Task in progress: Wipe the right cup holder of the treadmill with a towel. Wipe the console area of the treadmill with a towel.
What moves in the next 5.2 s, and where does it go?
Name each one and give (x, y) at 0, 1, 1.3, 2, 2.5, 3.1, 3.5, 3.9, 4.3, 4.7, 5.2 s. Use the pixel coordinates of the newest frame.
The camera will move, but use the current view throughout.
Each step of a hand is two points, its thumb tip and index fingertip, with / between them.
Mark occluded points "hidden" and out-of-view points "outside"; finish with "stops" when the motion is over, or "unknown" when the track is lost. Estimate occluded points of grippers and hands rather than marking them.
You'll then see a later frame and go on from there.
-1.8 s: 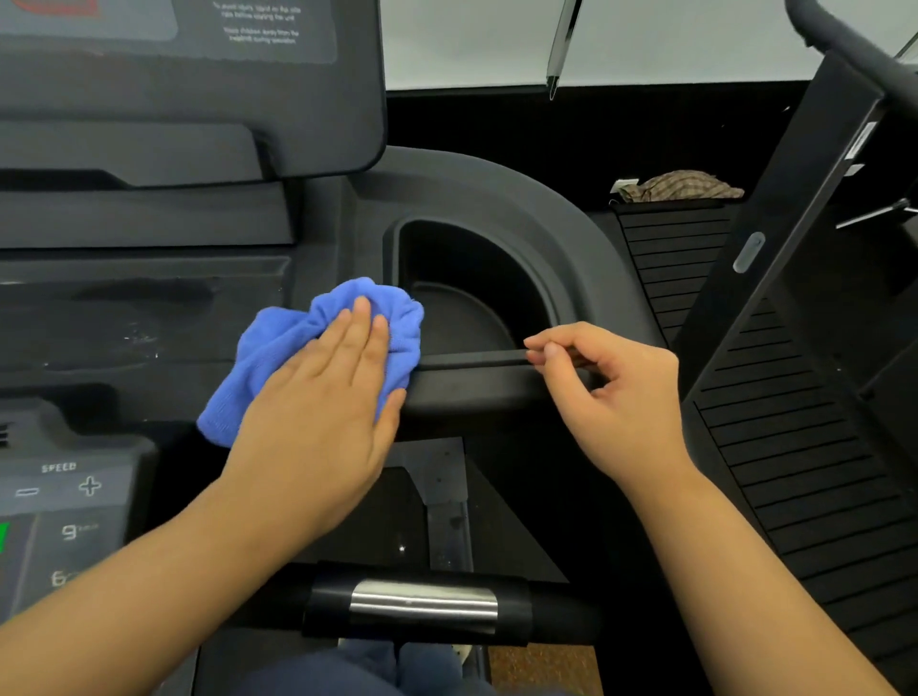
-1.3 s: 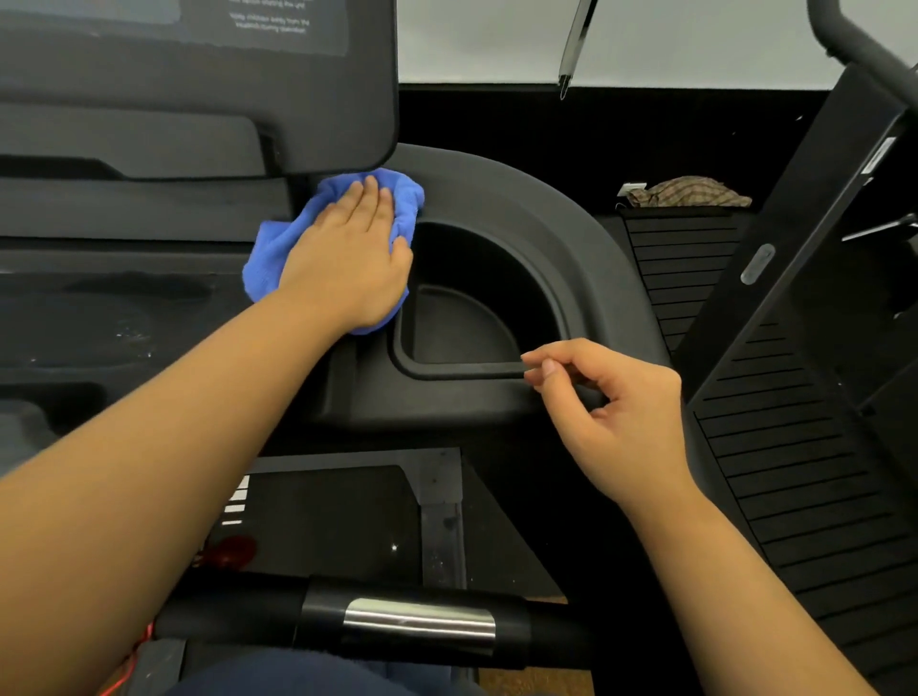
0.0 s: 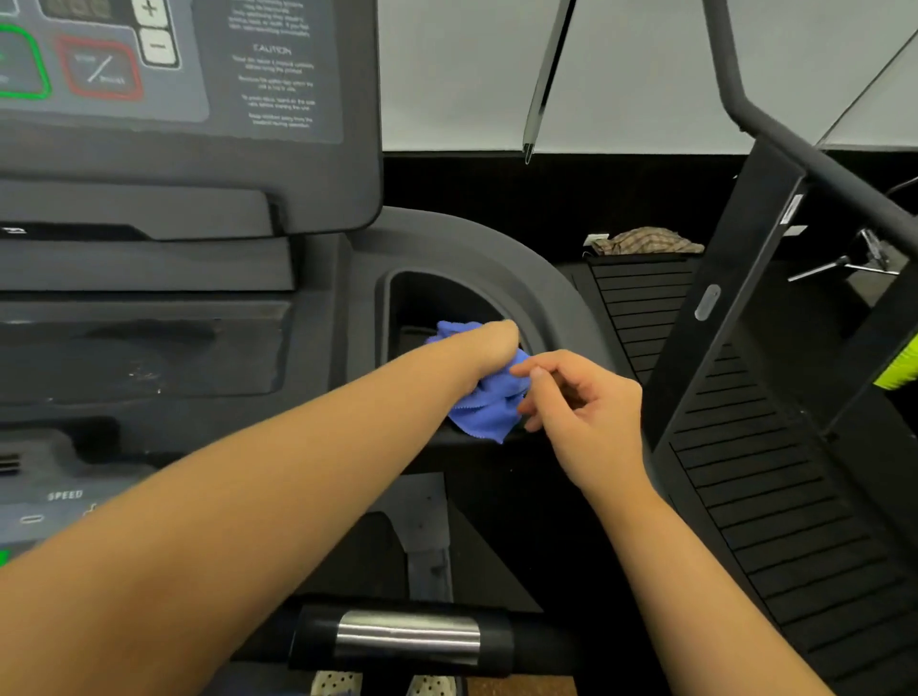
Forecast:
blue towel: (485, 385) (338, 398) (349, 361) (345, 375) (330, 416) (275, 409) (217, 384) (144, 389) (287, 381) (234, 380) outside
left hand: (505, 334)/(522, 360) (371, 454)/(341, 386) (399, 364)/(362, 311) outside outside outside outside outside outside outside outside
right hand: (540, 373)/(516, 373) (500, 395)/(480, 403) (423, 398)/(399, 367) (280, 403)/(312, 291) (365, 489)/(284, 393) (246, 431)/(257, 353) (164, 358)/(186, 310) (98, 389)/(77, 352) (235, 363)/(237, 312) (177, 366)/(165, 311) outside

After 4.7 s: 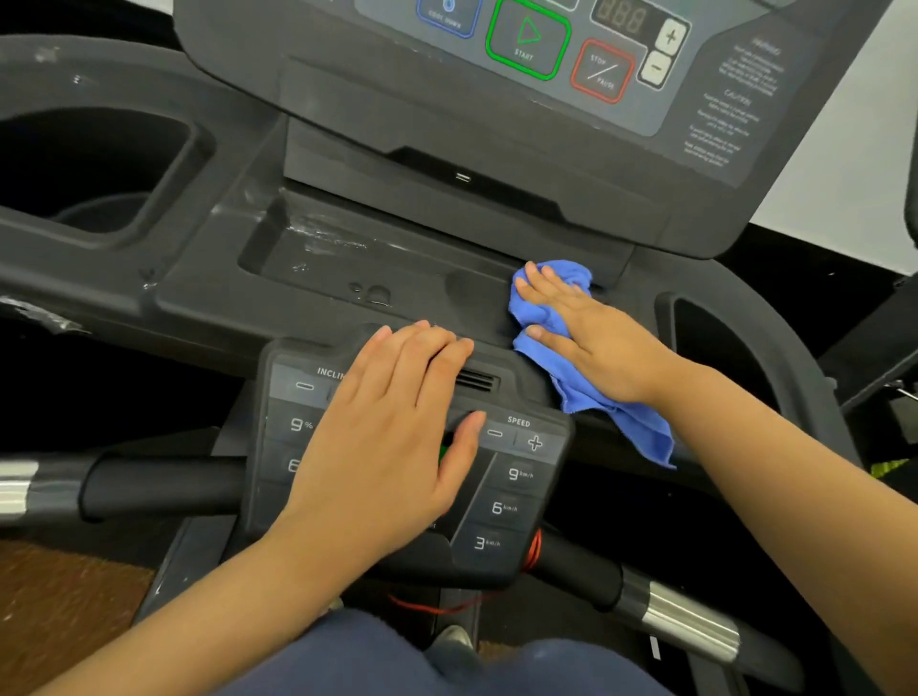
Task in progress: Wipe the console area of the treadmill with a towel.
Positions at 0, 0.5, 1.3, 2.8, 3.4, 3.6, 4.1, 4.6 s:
blue towel: (574, 356) (350, 262) (568, 363) (245, 290) (540, 352) (524, 333) (347, 271) (253, 303)
right hand: (532, 329)/(519, 276) (320, 274)/(311, 215) (553, 374)/(550, 296) (214, 283)/(180, 213) (520, 332)/(483, 298) (501, 322)/(473, 269) (315, 258)/(296, 201) (225, 297)/(205, 238)

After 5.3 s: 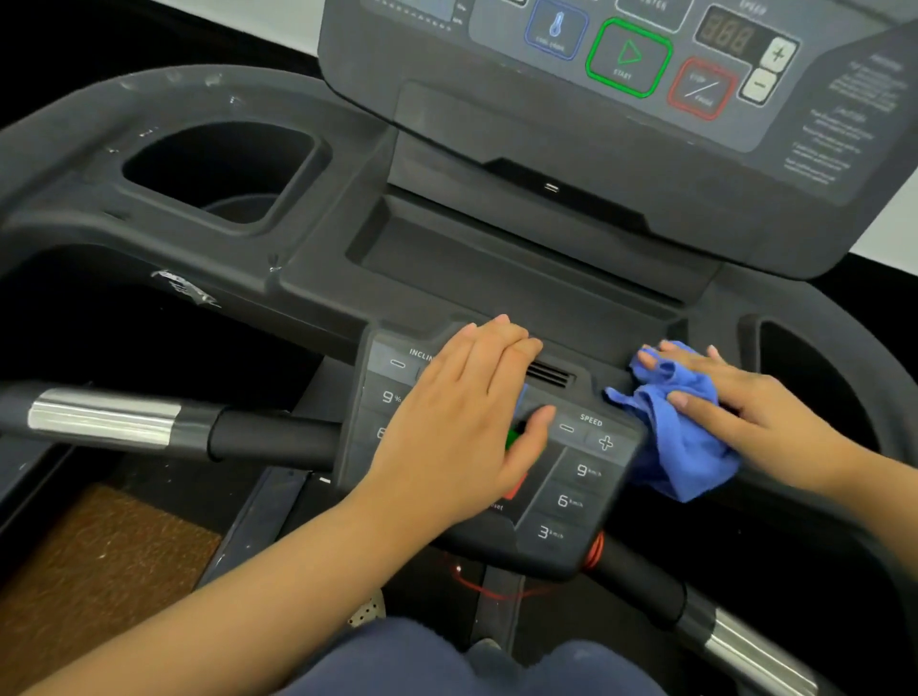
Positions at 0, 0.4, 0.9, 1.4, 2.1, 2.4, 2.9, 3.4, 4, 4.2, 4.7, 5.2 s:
blue towel: (678, 423) (614, 373) (429, 279) (394, 243) (440, 233) (411, 230) (324, 192) (239, 179) (202, 115) (281, 202) (292, 207) (330, 131)
left hand: (544, 401)/(522, 344) (542, 400)/(520, 341) (541, 401)/(521, 341) (484, 316)/(475, 281) (454, 168)/(418, 231) (381, 146)/(403, 182) (295, 120)/(269, 89) (201, 159)/(224, 96) (197, 131)/(224, 115) (323, 224)/(305, 162) (348, 237)/(343, 185) (385, 149)/(361, 165)
right hand: (676, 401)/(632, 363) (572, 312)/(559, 266) (396, 243)/(378, 196) (394, 250)/(437, 174) (461, 233)/(443, 177) (443, 200)/(450, 161) (325, 205)/(417, 100) (253, 186)/(283, 206) (315, 222)/(312, 189) (414, 268)/(427, 253) (410, 265)/(418, 272) (408, 272)/(413, 281)

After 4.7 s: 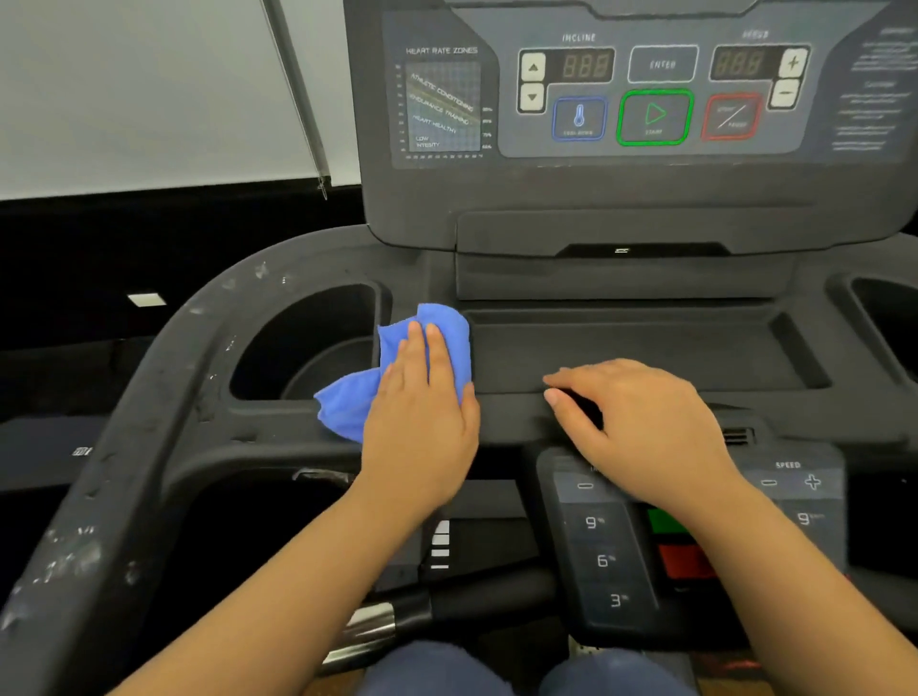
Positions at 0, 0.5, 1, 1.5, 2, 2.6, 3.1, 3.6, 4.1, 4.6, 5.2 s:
blue towel: (402, 367) (377, 271) (382, 278) (404, 425) (463, 335) (395, 419) (388, 314) (376, 266) (350, 270) (251, 296) (255, 300)
left hand: (469, 377)/(430, 325) (434, 267)/(410, 286) (440, 276)/(424, 272) (469, 455)/(465, 393) (493, 342)/(516, 330) (450, 430)/(430, 383) (432, 293)/(400, 257) (424, 281)/(422, 285) (384, 265)/(420, 258) (267, 288)/(271, 252) (286, 281)/(276, 246)
right hand: (549, 386)/(540, 381) (554, 395)/(538, 390) (568, 392)/(539, 375) (569, 393)/(538, 384) (568, 388)/(539, 383) (572, 395)/(544, 387) stops

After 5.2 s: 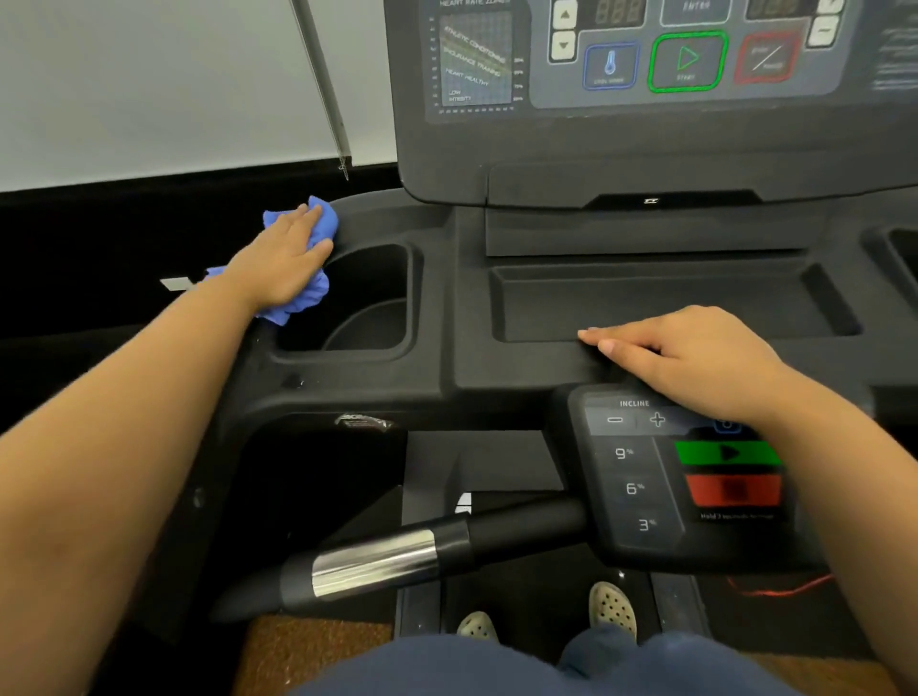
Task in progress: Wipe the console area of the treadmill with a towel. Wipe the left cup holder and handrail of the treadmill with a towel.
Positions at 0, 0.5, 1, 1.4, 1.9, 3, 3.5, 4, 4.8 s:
blue towel: (294, 261) (389, 234) (409, 298) (308, 409) (283, 398) (393, 400) (417, 420) (375, 409) (373, 333)
left hand: (324, 242)/(312, 209) (443, 221)/(450, 208) (455, 318)/(460, 259) (345, 444)/(336, 377) (309, 352)/(264, 319) (362, 341)/(381, 316) (374, 364)/(429, 359) (364, 421)/(377, 369) (306, 342)/(351, 347)
right hand: (604, 337)/(570, 330) (603, 332)/(569, 329) (604, 335)/(571, 332) (602, 338)/(568, 330) (599, 340)/(570, 333) (550, 349)/(532, 326) (413, 406)/(427, 313) (368, 387)/(395, 360) (384, 321)/(319, 287)

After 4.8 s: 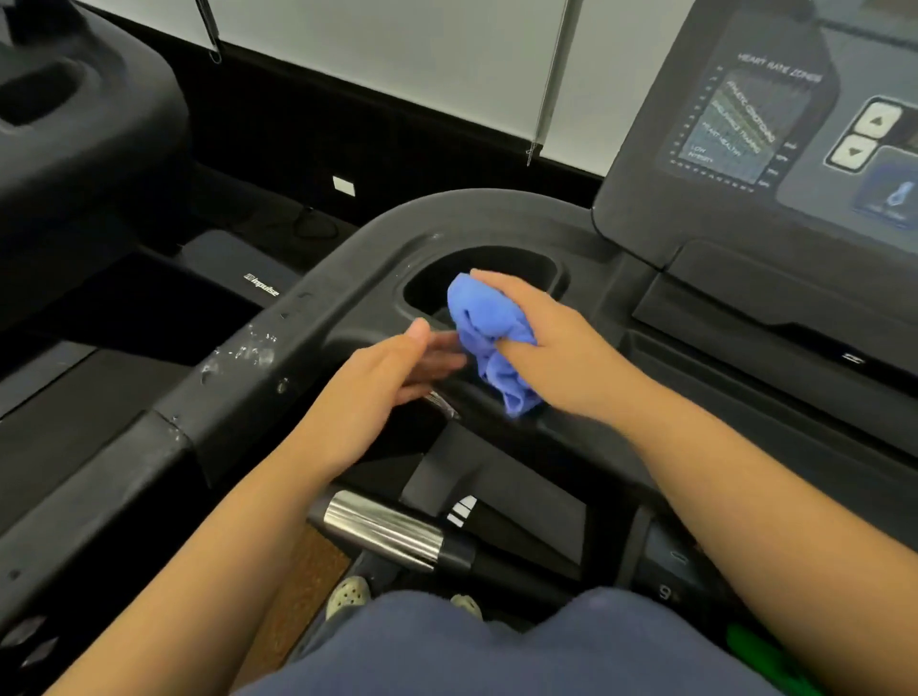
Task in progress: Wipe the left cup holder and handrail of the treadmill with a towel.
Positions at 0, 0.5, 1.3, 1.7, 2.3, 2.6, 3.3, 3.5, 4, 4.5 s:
blue towel: (492, 337) (472, 239) (375, 228) (265, 335) (377, 223) (245, 321) (387, 218) (338, 244) (254, 361) (341, 239)
left hand: (436, 320)/(467, 340) (385, 464)/(392, 485) (259, 425)/(129, 338) (222, 512)/(141, 447) (246, 443)/(151, 379) (251, 435)/(170, 402) (250, 436)/(172, 415) (247, 432)/(168, 410) (247, 445)/(169, 414) (249, 442)/(157, 397)
right hand: (508, 333)/(469, 272) (515, 236)/(452, 229) (347, 221)/(347, 208) (272, 347)/(241, 328) (379, 217)/(371, 234) (221, 305)/(232, 326) (375, 197)/(379, 220) (327, 216)/(338, 226) (251, 389)/(237, 351) (327, 216)/(344, 208)

